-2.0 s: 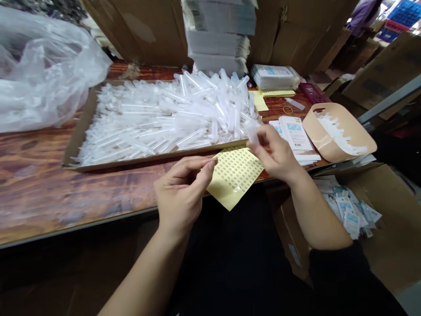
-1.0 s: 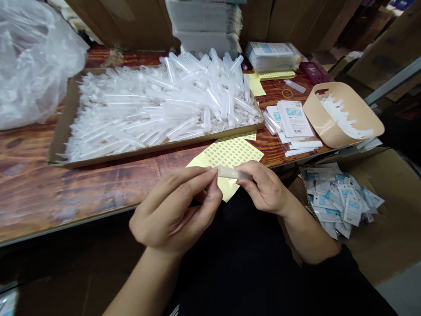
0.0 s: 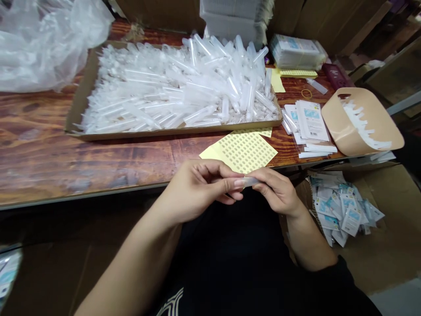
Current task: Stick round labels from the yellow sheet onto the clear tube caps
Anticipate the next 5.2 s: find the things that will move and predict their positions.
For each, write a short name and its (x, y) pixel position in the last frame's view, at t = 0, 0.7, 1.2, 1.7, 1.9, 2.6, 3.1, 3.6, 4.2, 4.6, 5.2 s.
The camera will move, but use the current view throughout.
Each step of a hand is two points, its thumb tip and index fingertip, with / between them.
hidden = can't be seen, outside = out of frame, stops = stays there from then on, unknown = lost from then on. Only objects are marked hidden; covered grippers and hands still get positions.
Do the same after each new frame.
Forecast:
yellow label sheet: (239, 154) (234, 158) (242, 158) (247, 163) (248, 161) (249, 161) (248, 156) (249, 150) stops
clear capped tube: (247, 182) (308, 123) hidden hidden hidden hidden hidden hidden hidden hidden hidden
clear capped tube: hidden hidden hidden hidden hidden hidden hidden hidden (276, 97) (260, 163) (255, 165)
left hand: (255, 186)/(243, 184) (225, 179)/(214, 193) (243, 184)/(234, 201) (240, 191)/(249, 183) (241, 191)/(252, 183) (243, 187)/(247, 185) (230, 169)/(232, 169) (226, 158)/(225, 160) (237, 135)/(234, 136) (231, 157)/(239, 151) (235, 168)/(252, 162)
right hand: (254, 186)/(245, 180) (311, 120)/(302, 118) (261, 184)/(257, 187) (251, 183)/(250, 187) (249, 183)/(250, 190) (247, 186)/(250, 193) (247, 174)/(241, 188) (228, 198)/(250, 209) (270, 101)/(271, 99) (260, 171)/(258, 162) (255, 174)/(254, 164)

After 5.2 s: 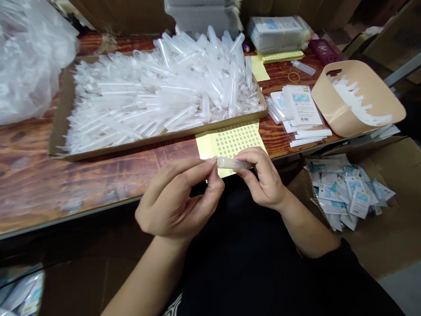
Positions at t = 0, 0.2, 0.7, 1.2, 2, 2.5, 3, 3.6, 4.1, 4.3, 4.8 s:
yellow label sheet: (231, 147) (231, 147) (231, 147) (231, 147) (231, 147) (231, 147) (244, 151) (246, 155) (249, 155) (250, 153) (248, 157)
clear capped tube: (234, 163) (234, 163) (238, 166) (239, 169) (262, 150) (275, 107) hidden hidden hidden hidden hidden
left hand: (214, 169)/(225, 162) (215, 170)/(227, 163) (219, 175)/(231, 165) (223, 174)/(232, 167) (237, 186)/(237, 188) (223, 171)/(227, 171) (236, 180)/(237, 184) (236, 177)/(239, 173) (236, 182)/(246, 178) (238, 183)/(245, 181) (232, 180)/(237, 180)
right hand: (239, 172)/(234, 163) (239, 171)/(234, 163) (243, 172)/(237, 165) (242, 176)/(237, 169) (268, 147)/(259, 145) (278, 136)/(273, 133) (242, 180)/(242, 179) (246, 174)/(242, 171) (242, 179)/(240, 183) (241, 180)/(238, 187) (239, 181)/(238, 191)

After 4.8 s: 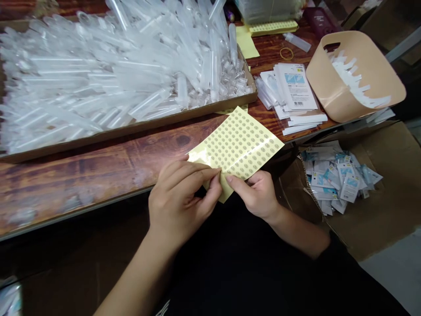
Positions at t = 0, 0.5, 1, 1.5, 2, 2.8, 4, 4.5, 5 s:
yellow label sheet: (233, 150) (228, 151) (227, 152) (220, 147) (177, 154) stops
clear capped tube: hidden hidden hidden hidden (174, 82) (146, 180) (183, 185) (199, 179) (271, 102)
left hand: (217, 176)/(223, 176) (219, 177)/(223, 179) (210, 172)/(214, 174) (141, 162)/(145, 164) (109, 169)/(115, 168) (118, 191)/(87, 187) (167, 192)/(158, 183) (185, 184)/(190, 181) (214, 172)/(210, 161)
right hand: (225, 177)/(226, 187) (219, 179)/(221, 187) (219, 177)/(222, 187) (217, 153)/(214, 185) (194, 93)/(175, 100) (152, 198)/(135, 179) (189, 193)/(179, 182) (205, 185)/(198, 177) (268, 103)/(261, 98)

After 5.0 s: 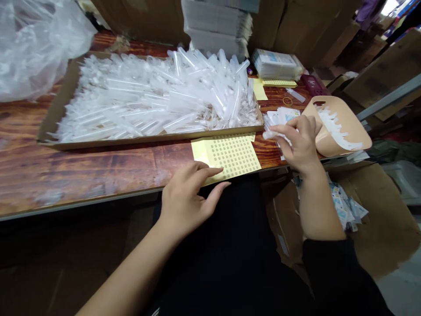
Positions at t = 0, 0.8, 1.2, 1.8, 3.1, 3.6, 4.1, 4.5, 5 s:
yellow label sheet: (226, 158) (234, 164) (227, 172) (213, 168) (203, 176) (201, 175) (200, 171) (212, 168) (223, 162)
left hand: (225, 180)/(223, 171) (217, 207)/(206, 200) (207, 203)/(209, 192) (221, 191)/(210, 169) (214, 195)/(209, 188) unknown
right hand: (272, 134)/(267, 130) (245, 176)/(242, 194) (239, 188)/(245, 211) (228, 195)/(219, 194) (225, 186)/(223, 196) (224, 188)/(224, 201) (225, 184)/(221, 194) (230, 167)/(228, 172) (238, 157)/(235, 162)

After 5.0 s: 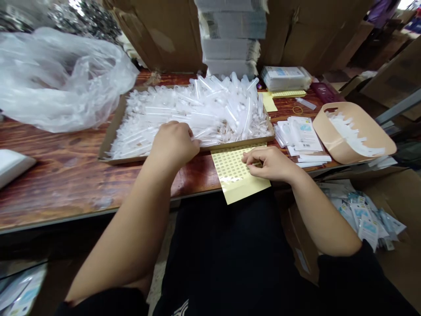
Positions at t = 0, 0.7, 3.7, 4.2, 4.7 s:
clear capped tube: (201, 135) (219, 199) hidden hidden hidden
left hand: (204, 140)/(192, 138) (226, 208)/(225, 198) unknown
right hand: (252, 166)/(249, 171) (238, 200)/(229, 202) (243, 174)/(245, 174) (241, 190)/(236, 188) (253, 190)/(248, 194)

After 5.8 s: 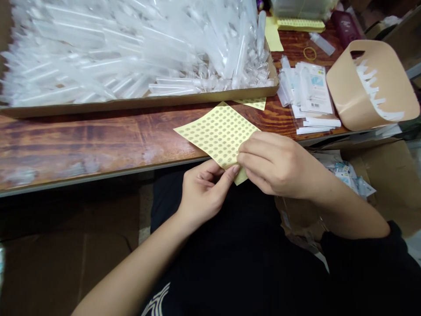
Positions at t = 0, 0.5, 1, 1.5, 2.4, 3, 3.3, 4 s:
yellow label sheet: (220, 139) (222, 141) (255, 122) stops
bunch of three clear tubes: hidden hidden hidden (185, 82) (191, 121) (200, 179) (193, 193) (189, 195)
left hand: (247, 166)/(245, 166) (243, 165)/(237, 163) (171, 95)/(169, 97) (171, 94)/(182, 78) unknown
right hand: (243, 161)/(243, 173) (245, 147)/(240, 156) (252, 135)/(249, 141) (261, 126)/(255, 130) (260, 125)/(254, 128) (242, 172)/(228, 175) (234, 202)/(220, 208) (231, 219)/(214, 224)

